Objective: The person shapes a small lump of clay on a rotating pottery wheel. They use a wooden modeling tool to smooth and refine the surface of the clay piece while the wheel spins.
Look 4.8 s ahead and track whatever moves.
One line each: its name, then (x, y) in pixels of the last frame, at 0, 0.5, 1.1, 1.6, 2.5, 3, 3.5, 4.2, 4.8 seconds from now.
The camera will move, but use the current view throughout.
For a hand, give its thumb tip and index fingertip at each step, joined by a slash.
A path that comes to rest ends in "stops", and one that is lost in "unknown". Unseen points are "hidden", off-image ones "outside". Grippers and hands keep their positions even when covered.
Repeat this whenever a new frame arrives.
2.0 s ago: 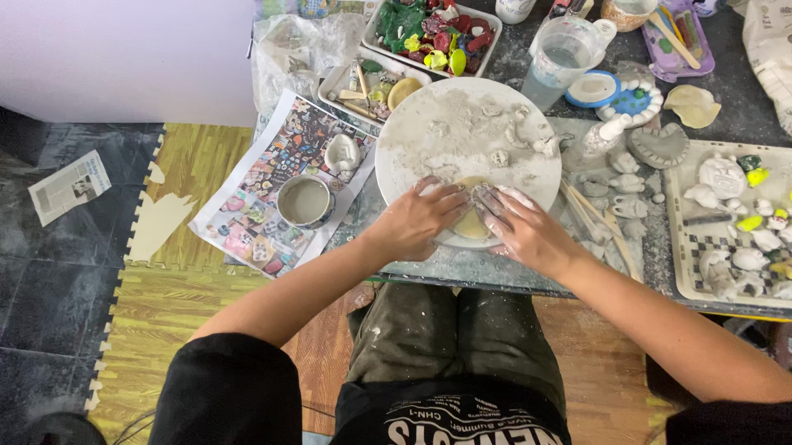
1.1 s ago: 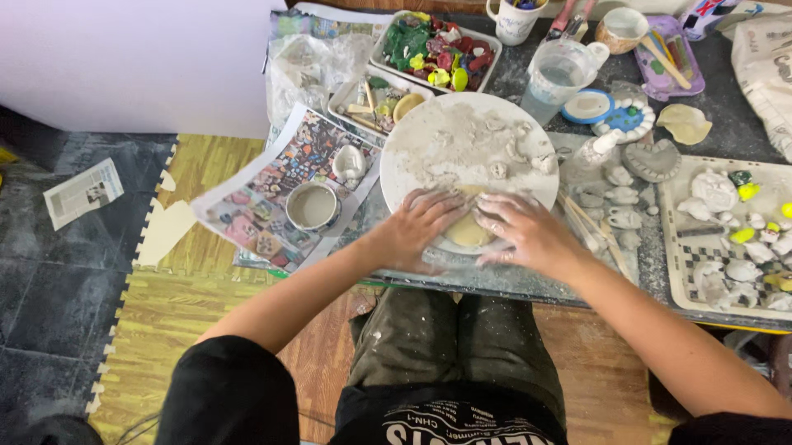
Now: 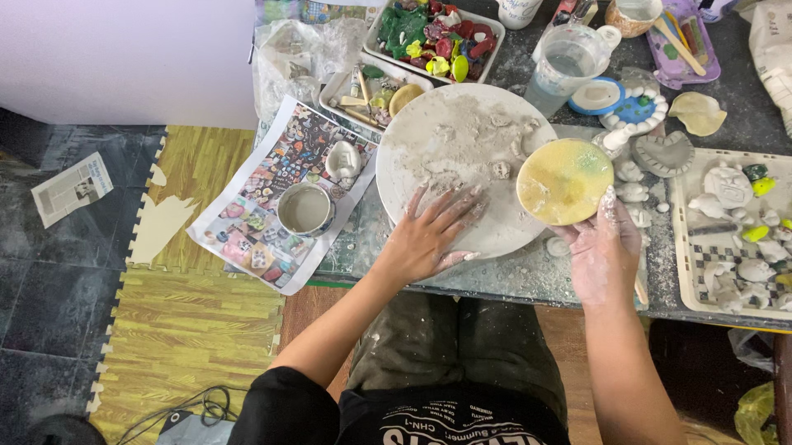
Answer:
round yellow sponge: (564, 182) (511, 187) (473, 196) (489, 206) (467, 201) (498, 183) (498, 221) (508, 200) (489, 219)
left hand: (470, 257)/(475, 212) (419, 218)/(366, 192) (438, 229)/(406, 212) (437, 228)/(406, 215) (438, 223)/(403, 213) (435, 222)/(402, 212) (435, 224)/(405, 211) (434, 220)/(404, 207) (431, 217)/(403, 207)
right hand: (604, 202)/(589, 184) (515, 222)/(526, 212) (491, 210)/(478, 193) (518, 230)/(507, 212) (489, 217)/(478, 189) (523, 206)/(519, 193) (526, 228)/(522, 227) (504, 213)/(508, 183) (504, 227)/(476, 221)

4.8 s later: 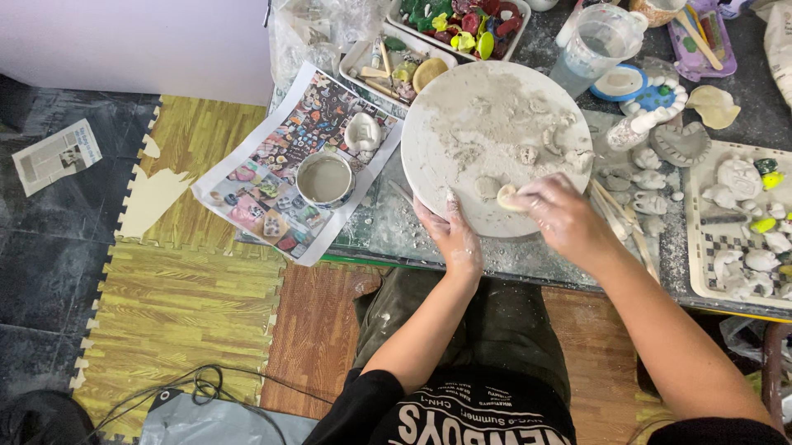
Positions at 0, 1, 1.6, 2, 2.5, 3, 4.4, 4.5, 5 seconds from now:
round yellow sponge: (514, 198) (501, 181) (485, 186) (486, 180) (481, 180) (486, 178) (484, 181) (489, 183) (497, 192)
right hand: (528, 206)/(501, 199) (519, 202)/(497, 185) (503, 203)/(474, 199) (504, 195)/(476, 193) (491, 199)/(467, 189) (509, 201)/(478, 193) (499, 201)/(475, 187) (496, 199)/(473, 183) (516, 216)/(481, 204)

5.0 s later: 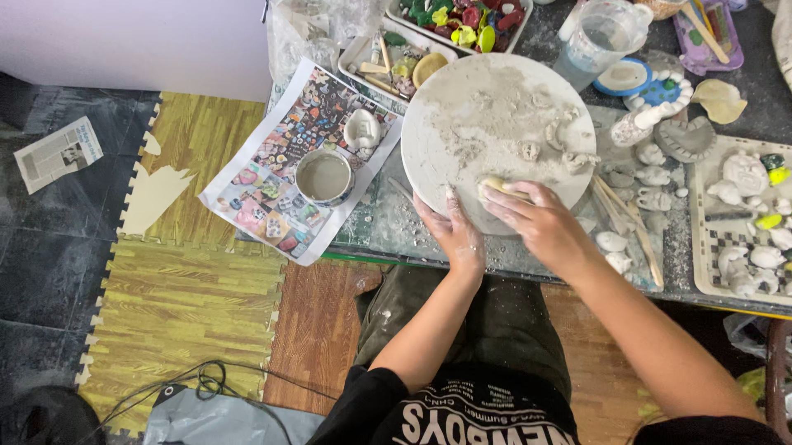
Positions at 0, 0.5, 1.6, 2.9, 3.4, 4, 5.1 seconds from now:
round yellow sponge: (499, 190) (501, 189) (513, 196) (481, 177) (478, 172) (484, 170) (505, 189)
right hand: (518, 215)/(482, 202) (528, 211)/(492, 201) (531, 209)/(503, 209) (497, 197)/(471, 185) (492, 191)/(466, 183) (503, 196)/(474, 184) (532, 205)/(494, 202)

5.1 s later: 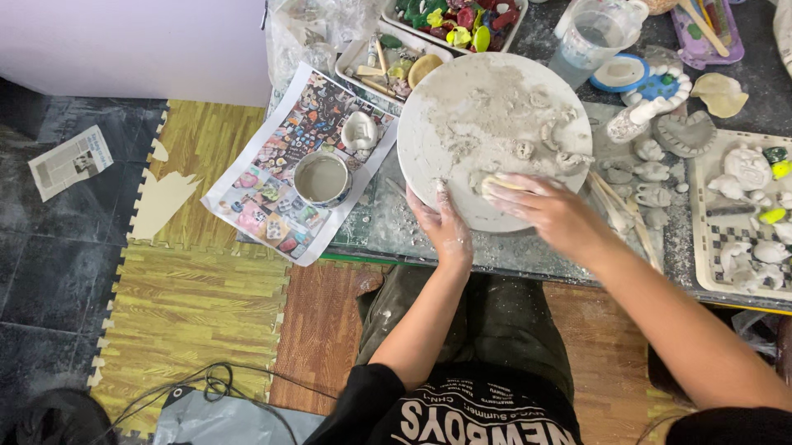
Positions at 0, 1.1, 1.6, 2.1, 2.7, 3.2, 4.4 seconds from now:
round yellow sponge: (500, 187) (510, 181) (550, 160) (510, 181) (550, 168) (460, 115) (379, 55)
left hand: (442, 187)/(412, 176) (443, 187)/(414, 178) (442, 188)/(414, 177) (438, 186)/(409, 175) (433, 192)/(385, 179) (438, 140)/(422, 109) (439, 166)/(437, 144)
right hand: (528, 201)/(489, 200) (531, 197)/(500, 194) (565, 165)/(546, 141) (518, 207)/(499, 187) (565, 154)/(556, 141) (548, 139)/(550, 104) (487, 212)/(505, 191)

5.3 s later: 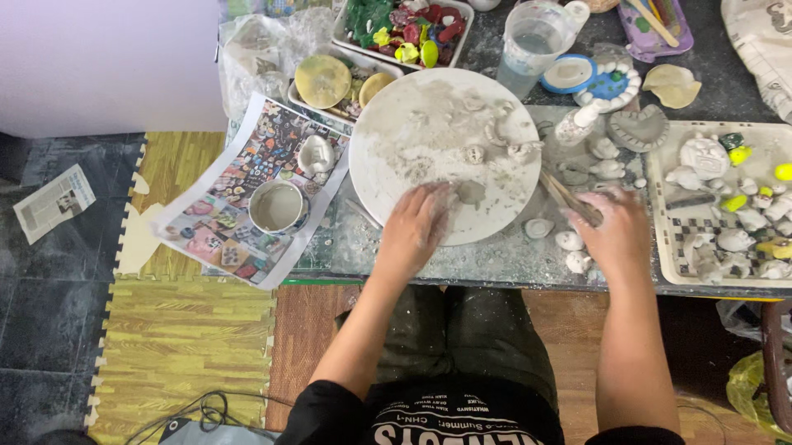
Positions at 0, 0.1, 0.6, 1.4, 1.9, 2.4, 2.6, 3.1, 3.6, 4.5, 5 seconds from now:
small flat gray clay lump: (470, 192) (470, 192) (470, 192) (470, 192) (470, 192) (473, 184) (468, 186) (435, 185) (424, 203) (459, 209) (459, 209)
wooden modeling tool: (570, 201) (568, 198) (608, 199) (563, 215) (555, 217) (530, 215) (528, 216) (538, 219) (501, 224) (551, 220) (529, 212)
left hand: (445, 218)/(443, 185) (457, 224)/(458, 191) (466, 214)/(463, 176) (459, 214)/(452, 173) (464, 212)/(454, 168) (472, 207)/(465, 165) (470, 209)/(461, 165) (426, 185)/(428, 169) (415, 208)/(414, 182) (453, 226)/(438, 180) (455, 227)/(446, 192)
right hand: (568, 215)/(580, 199) (564, 211)/(580, 197) (612, 218)/(616, 210) (570, 228)/(573, 218) (561, 227)/(562, 214) (540, 224)/(534, 215) (542, 227)/(537, 219) (558, 233)/(551, 220) (524, 227)/(512, 220) (562, 224)/(560, 218) (543, 212)/(536, 209)

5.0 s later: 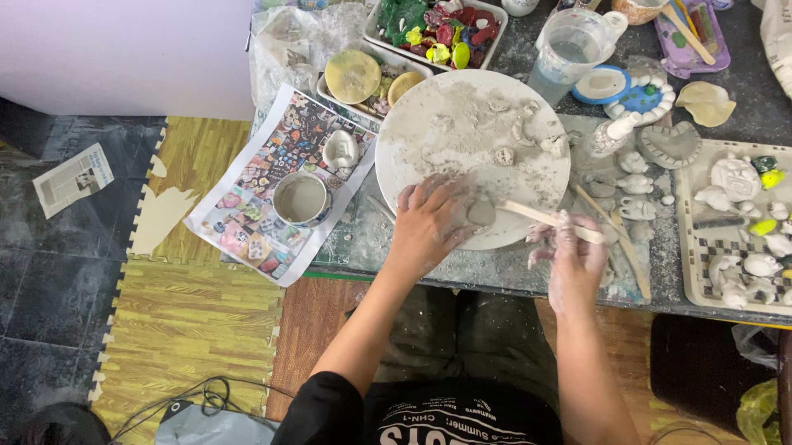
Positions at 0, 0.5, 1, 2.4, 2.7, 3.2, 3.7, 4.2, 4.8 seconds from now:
small flat gray clay lump: (481, 213) (477, 206) (464, 216) stops
wooden modeling tool: (549, 220) (589, 224) (534, 243) (535, 248) (568, 228) (521, 224) (530, 202) (523, 206) (534, 238)
left hand: (474, 231)/(467, 195) (478, 251)/(492, 209) (468, 248)/(453, 177) (467, 247)/(464, 182) (466, 246)/(456, 193) (479, 237)/(448, 181) (469, 234)/(428, 180) (463, 236)/(427, 173) (463, 235)/(436, 176)
right hand: (565, 221)/(557, 218) (608, 228)/(601, 223) (550, 257)/(545, 240) (547, 259)/(540, 245) (568, 236)/(565, 222) (525, 232)/(520, 220) (530, 215)/(529, 204) (520, 215)/(515, 204) (545, 240)/(543, 234)

